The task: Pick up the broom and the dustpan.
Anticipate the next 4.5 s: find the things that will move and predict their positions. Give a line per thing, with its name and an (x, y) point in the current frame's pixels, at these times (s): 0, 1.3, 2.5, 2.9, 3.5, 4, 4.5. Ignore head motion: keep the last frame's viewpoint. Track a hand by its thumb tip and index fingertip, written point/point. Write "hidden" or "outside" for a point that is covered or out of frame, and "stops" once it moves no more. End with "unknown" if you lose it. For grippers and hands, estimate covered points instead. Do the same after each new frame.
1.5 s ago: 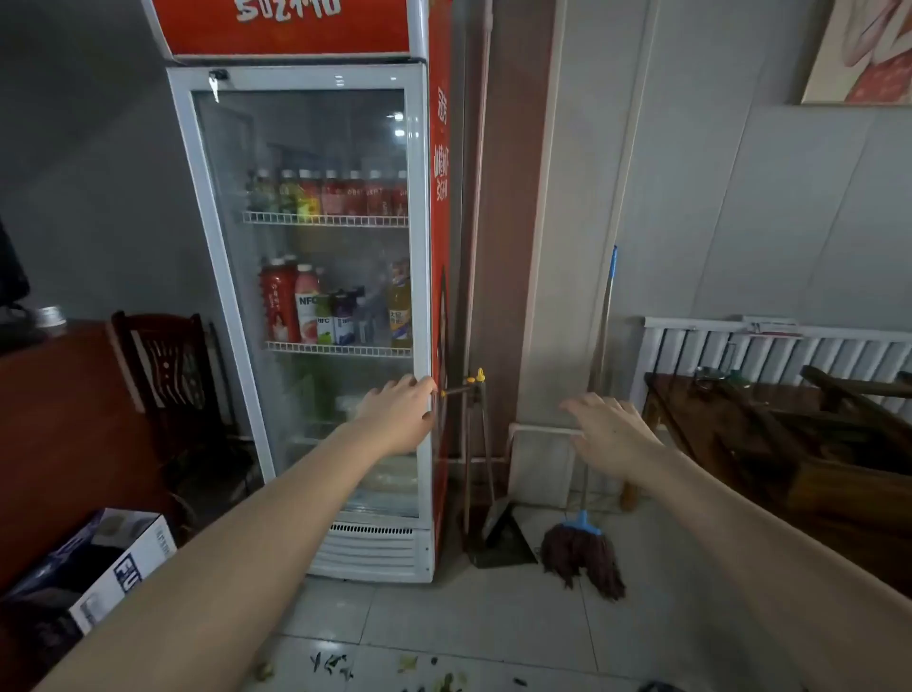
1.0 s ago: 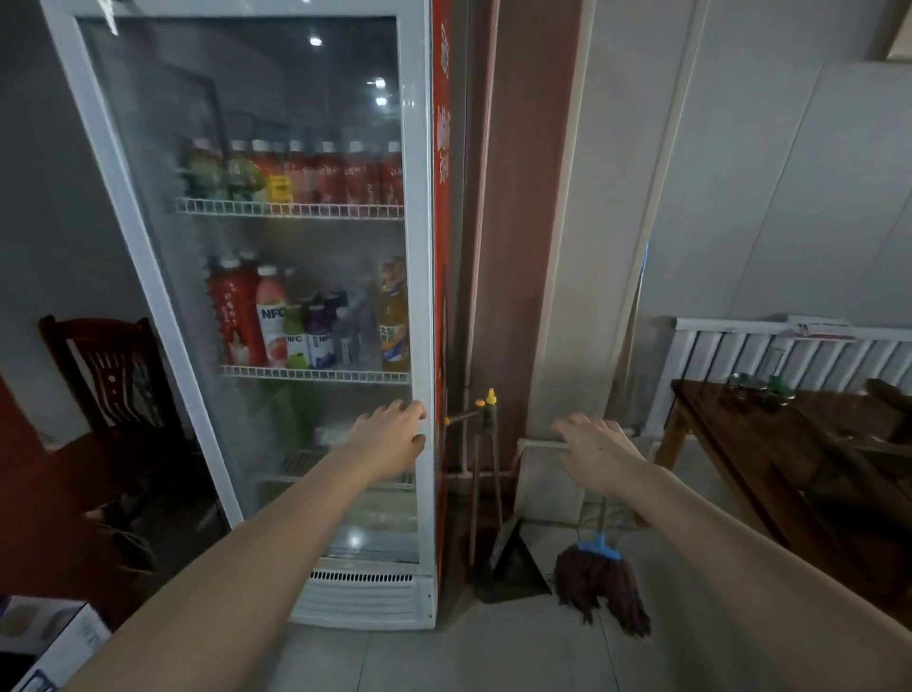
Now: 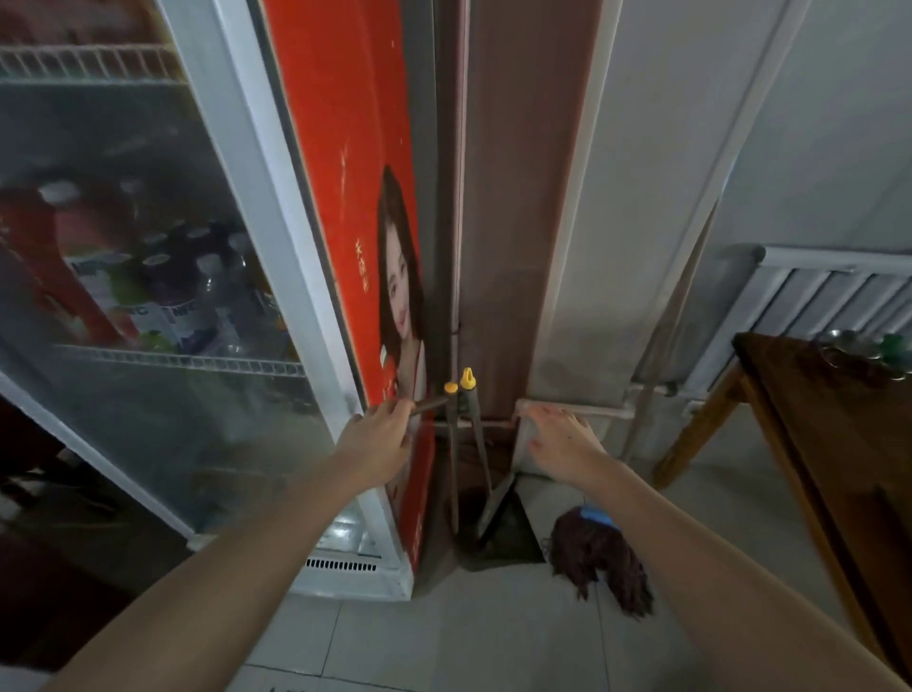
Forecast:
grey broom with yellow handle tip: (483, 459) (485, 475) (473, 569) (436, 630) outside outside outside
grey long-handled dustpan: (494, 531) (494, 531) (454, 584) outside outside outside hidden
left hand: (413, 429)/(413, 405) (414, 422)/(434, 395) (402, 527)/(395, 508) (294, 681)/(286, 668) outside outside unknown
right hand: (531, 437)/(519, 410) (469, 402)/(469, 386) (465, 527)/(470, 508) (416, 665)/(387, 662) outside outside unknown

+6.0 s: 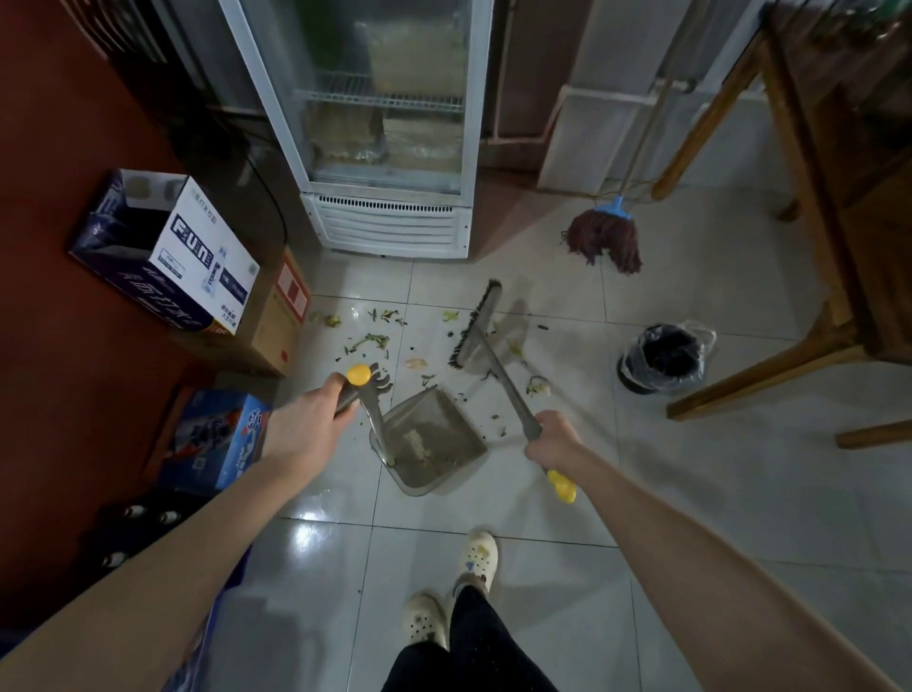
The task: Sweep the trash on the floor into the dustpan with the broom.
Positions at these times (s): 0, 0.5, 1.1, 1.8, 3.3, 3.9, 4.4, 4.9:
grey broom with yellow handle tip: (502, 375) (508, 361) (477, 375) (502, 343) (535, 320) (510, 336) (539, 297) (531, 326)
grey long-handled dustpan: (425, 439) (470, 393) (452, 374) (459, 350) (480, 323) (442, 330) (432, 328) (445, 321)
green vegetable scraps: (416, 357) (416, 357) (416, 357) (416, 357) (416, 357) (448, 291) (457, 288) (457, 288)
left hand: (357, 395)/(343, 381) (399, 363)/(383, 351) (386, 374)/(371, 365) (394, 328)/(378, 321) (396, 298)/(379, 298) (344, 322)/(333, 312) (329, 315)/(316, 306) (331, 304)/(315, 300)
right hand: (528, 450)/(531, 432) (555, 422)/(555, 408) (513, 448)/(513, 423) (528, 409)/(532, 385) (546, 370)/(555, 359) (516, 390)/(514, 388) (558, 345)/(561, 335) (557, 380)/(557, 366)

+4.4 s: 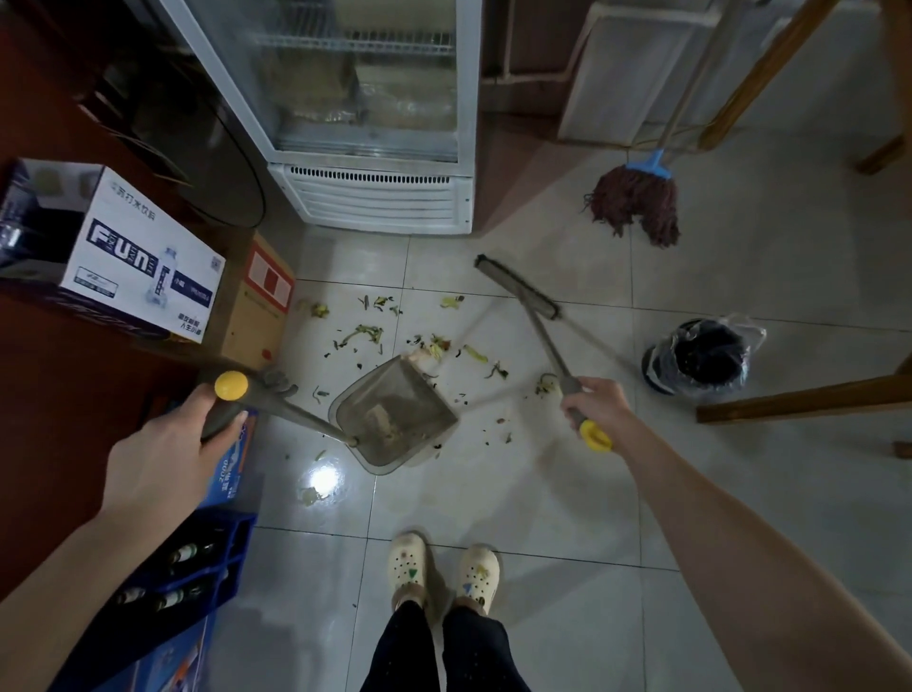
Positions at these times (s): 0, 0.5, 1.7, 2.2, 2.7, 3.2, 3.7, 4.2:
grey broom with yellow handle tip: (544, 338) (533, 371) (495, 379) (439, 347) (401, 400) (316, 336) (333, 399) (291, 334)
grey long-handled dustpan: (389, 415) (407, 406) (399, 381) (345, 407) (231, 464) (165, 482) (143, 493) (133, 468)
green vegetable scraps: (425, 345) (425, 345) (419, 329) (376, 339) (335, 370) (306, 376) (307, 380) (284, 366)
left hand: (236, 419)/(216, 409) (233, 412)/(214, 402) (248, 379)/(232, 369) (174, 416)/(156, 406) (53, 489)/(33, 486) outside outside outside
right hand: (565, 411)/(571, 388) (564, 453)/(566, 423) (527, 460)/(531, 429) (460, 408)/(472, 380) (439, 462)/(443, 444) (350, 380)/(358, 364) (382, 451)/(388, 431) (329, 377)/(332, 358)

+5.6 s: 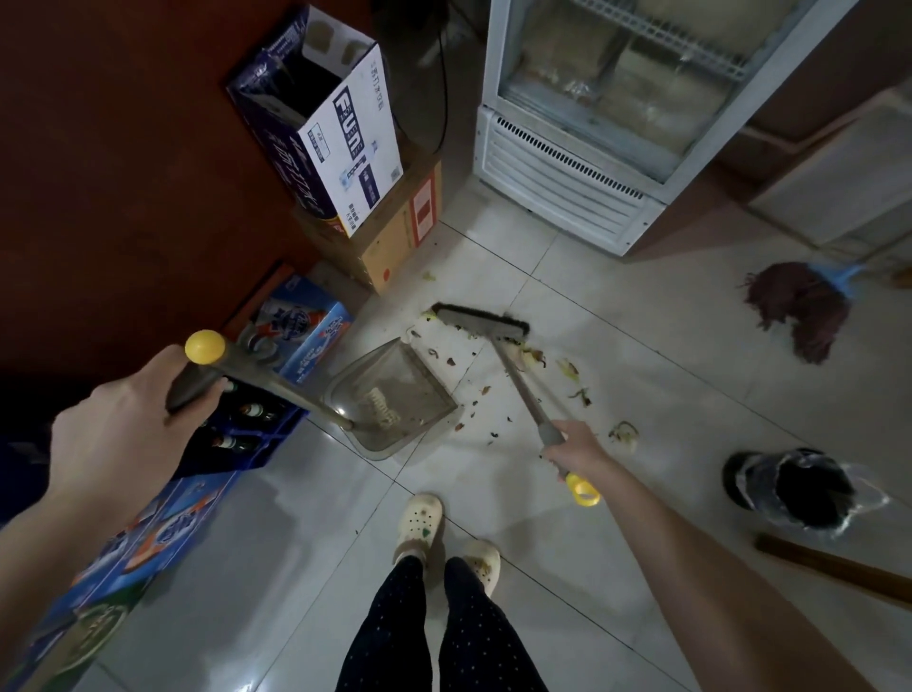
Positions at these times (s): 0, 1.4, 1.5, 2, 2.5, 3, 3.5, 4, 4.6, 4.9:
grey broom with yellow handle tip: (517, 381) (491, 328) (480, 316) (456, 341) (447, 351) (444, 364) (511, 398) (465, 416) (548, 435) (615, 434)
grey long-handled dustpan: (389, 398) (375, 372) (365, 374) (308, 395) (279, 432) (279, 446) (340, 519) (357, 570) (396, 571) (455, 525)
green vegetable scraps: (506, 347) (465, 333) (465, 333) (465, 333) (465, 333) (463, 342) (504, 372) (493, 375) (529, 381) (521, 380)
left hand: (222, 381)/(197, 379) (202, 378)/(179, 368) (197, 380)/(177, 376) (125, 423)/(105, 441) (88, 460)/(60, 479) (84, 505)/(64, 526) (128, 583)/(104, 590) (122, 686)/(94, 674) (210, 618)/(186, 621) (265, 527)/(248, 517)
right hand: (551, 459)/(547, 440) (524, 399)/(518, 377) (510, 386)/(506, 369) (501, 401)/(496, 383) (521, 423)/(510, 389) (510, 413)/(498, 384) (601, 452)/(572, 426) (544, 447)/(518, 433) (644, 491)/(612, 462) (686, 524)/(667, 491)

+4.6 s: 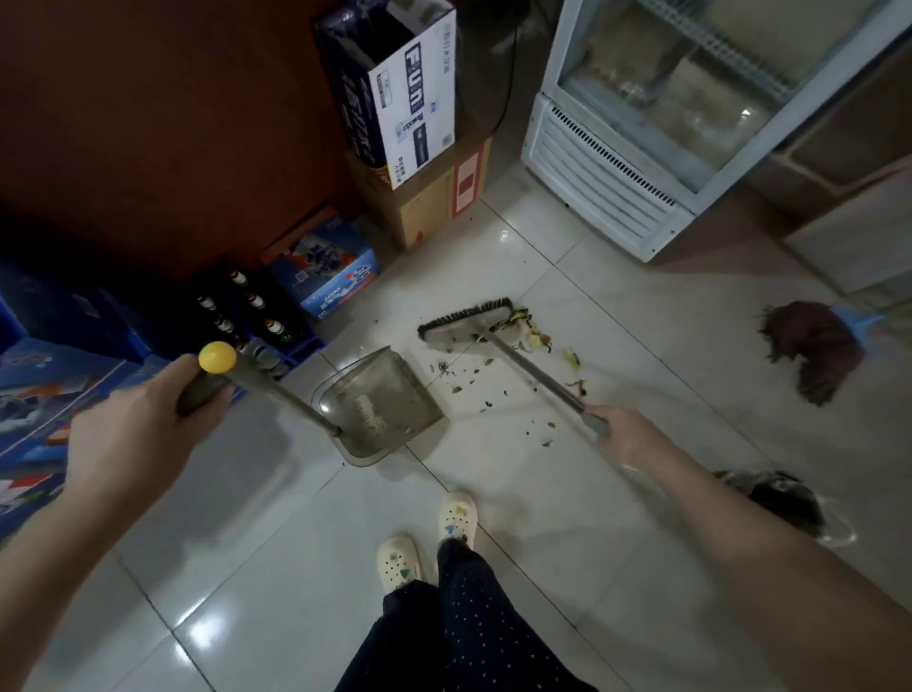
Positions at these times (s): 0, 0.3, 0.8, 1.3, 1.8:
grey broom with yellow handle tip: (530, 371) (590, 379) (642, 438) (563, 409) (561, 390)
grey long-handled dustpan: (375, 407) (430, 382) (488, 323) (461, 281) (425, 278)
left hand: (228, 385)/(208, 387) (283, 329)/(271, 318) (384, 234)/(378, 223) (383, 187)/(381, 177) (358, 182)/(362, 171)
right hand: (605, 432)/(583, 405) (635, 464)/(626, 438) (635, 514)/(637, 502) (530, 455)/(528, 454) (524, 453)/(536, 444)

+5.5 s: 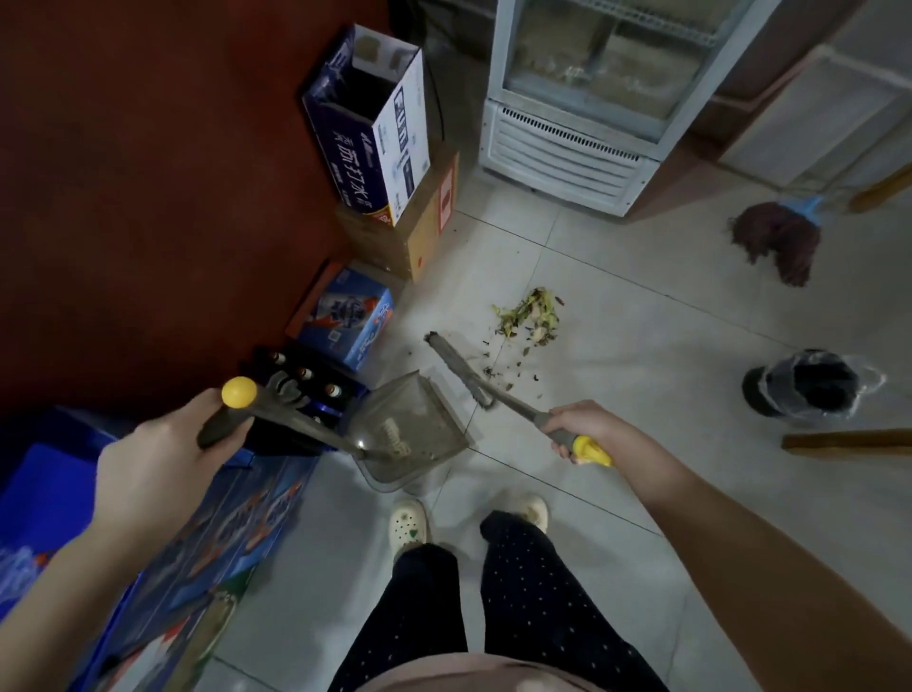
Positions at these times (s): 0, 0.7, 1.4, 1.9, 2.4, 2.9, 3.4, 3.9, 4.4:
grey broom with yellow handle tip: (504, 398) (603, 317) (551, 334) (597, 310) (603, 355) (640, 318) (658, 369) (647, 325) (603, 354)
grey long-handled dustpan: (403, 431) (460, 425) (507, 421) (524, 418) (555, 407) (577, 422) (601, 415) (586, 402) (568, 406)
green vegetable scraps: (529, 317) (594, 291) (587, 294) (599, 296) (603, 305) (619, 298) (621, 306) (618, 297) (607, 300)
right hand: (544, 435)/(543, 429) (645, 330)/(652, 330) (596, 331)/(595, 337) (643, 316)/(639, 322) (653, 351)/(648, 358) (685, 328)/(683, 330) (721, 364)/(715, 368) (697, 341)/(685, 335) (667, 351)/(651, 354)

